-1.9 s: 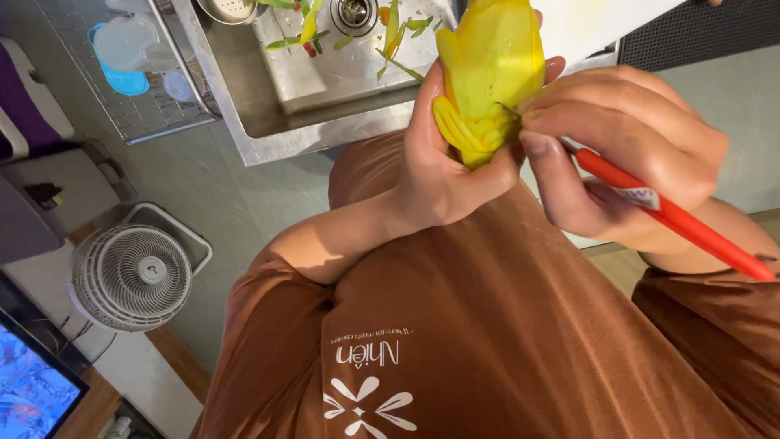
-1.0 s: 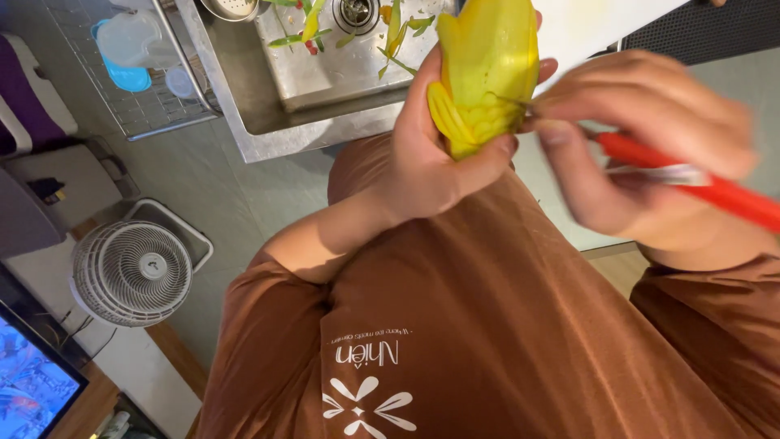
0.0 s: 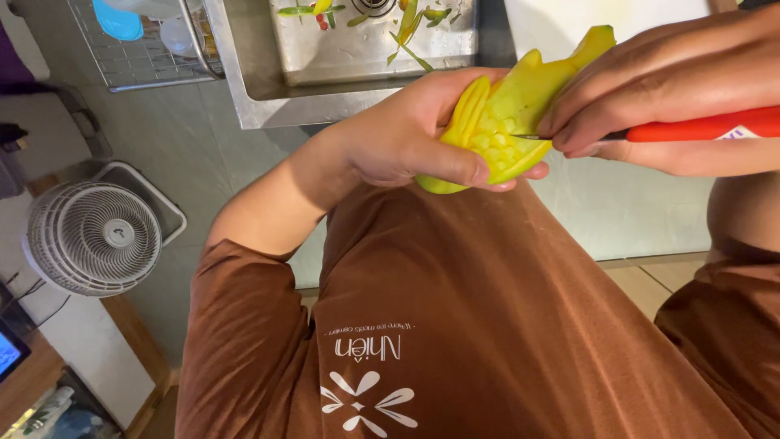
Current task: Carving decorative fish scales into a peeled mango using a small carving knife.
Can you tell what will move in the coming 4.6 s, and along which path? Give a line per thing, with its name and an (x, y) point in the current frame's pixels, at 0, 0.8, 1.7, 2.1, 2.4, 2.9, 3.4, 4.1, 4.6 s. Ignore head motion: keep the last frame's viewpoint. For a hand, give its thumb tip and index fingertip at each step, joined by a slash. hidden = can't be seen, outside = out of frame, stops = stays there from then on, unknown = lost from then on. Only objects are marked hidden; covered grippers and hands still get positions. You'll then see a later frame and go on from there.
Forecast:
peeled yellow carved mango: (512, 110) (513, 111) (516, 93) (520, 73) (523, 65) (522, 62) (517, 60) (505, 60) (499, 59)
red-handled carving knife: (676, 130) (664, 139) (672, 142) (684, 138) (687, 144) (682, 166) (681, 174) (658, 187) (648, 189)
left hand: (488, 176)/(540, 101) (486, 175)/(537, 102) (494, 156)/(532, 83) (502, 139)/(524, 53) (509, 134)/(520, 38) (507, 134)/(513, 42) (517, 133)/(513, 30) (519, 128)/(513, 16) (534, 128)/(500, 16)
right hand: (588, 159)/(575, 143) (590, 142)/(563, 145) (575, 130)/(565, 117) (569, 105)/(574, 92) (570, 98)/(578, 93) (576, 105)/(581, 99) (581, 102)/(591, 98) (568, 105)/(583, 104) (557, 103)/(569, 101)

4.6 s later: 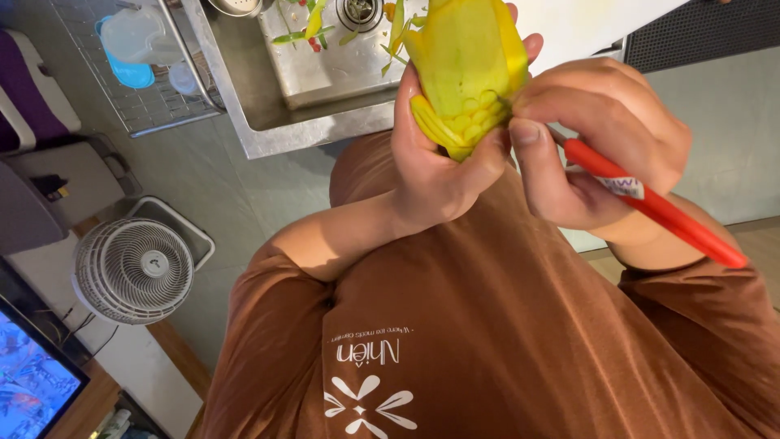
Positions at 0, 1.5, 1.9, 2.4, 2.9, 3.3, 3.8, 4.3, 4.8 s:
peeled yellow carved mango: (467, 67) (489, 98) (489, 97) (490, 90) (492, 81) (494, 77) (510, 56) (525, 54) (529, 65)
red-handled carving knife: (624, 184) (665, 134) (660, 137) (667, 155) (672, 165) (680, 162) outside outside outside
left hand: (511, 130)/(462, 25) (463, 156)/(505, 81) (458, 161)/(502, 86) (463, 156)/(496, 76) (472, 145)/(498, 57) (481, 142)/(496, 50) (508, 110)/(521, 20) (534, 109)/(536, 37) (505, 122)/(512, 65)
right hand: (525, 105)/(534, 103) (555, 139)/(552, 135) (536, 139)/(545, 128) (549, 124)/(546, 122) (544, 116)/(549, 110) (548, 111)/(561, 103) (763, 49)/(759, 41) (763, 0)/outside outside

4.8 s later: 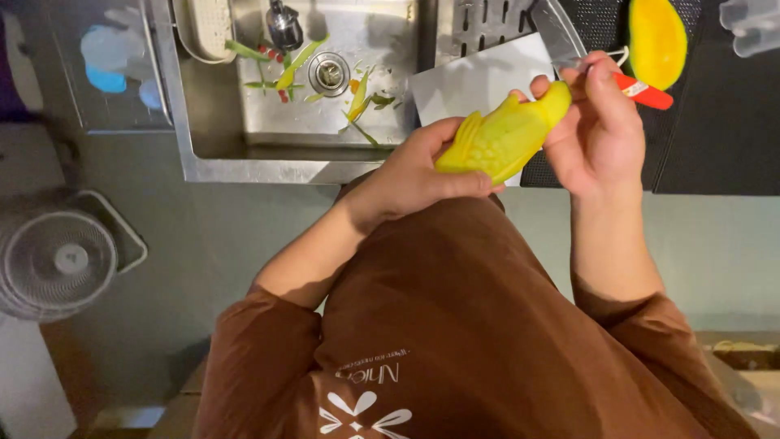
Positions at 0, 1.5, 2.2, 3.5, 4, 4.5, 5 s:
peeled yellow carved mango: (506, 138) (408, 123) (413, 126) (415, 128) (419, 133) (421, 136) (428, 141)
red-handled carving knife: (624, 84) (511, 204) (508, 213) (530, 196) (555, 187) (562, 183) (572, 178)
left hand: (485, 178)/(493, 135) (437, 165)/(401, 107) (438, 166)/(401, 102) (438, 168)/(399, 97) (438, 177)/(405, 100) (437, 182)/(411, 104) (436, 188)/(420, 104)
right hand: (604, 68)/(590, 71) (459, 161)/(463, 155) (454, 159)/(453, 156) (463, 156)/(452, 152) (468, 156)/(458, 155) (476, 166)/(462, 160) (484, 178)/(472, 169)

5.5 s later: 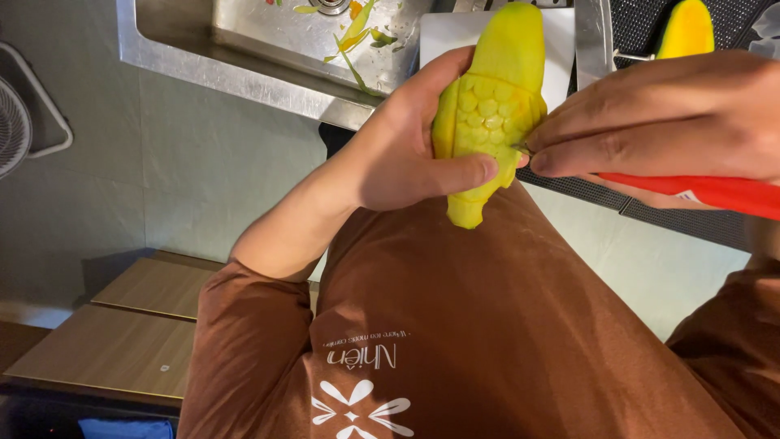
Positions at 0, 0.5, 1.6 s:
peeled yellow carved mango: (492, 112) (498, 122) (486, 144)
left hand: (488, 166)/(496, 64) (490, 176)/(519, 76) (472, 197)/(530, 109)
right hand: (608, 184)/(547, 152) (621, 182)/(555, 166) (631, 179)/(546, 189)

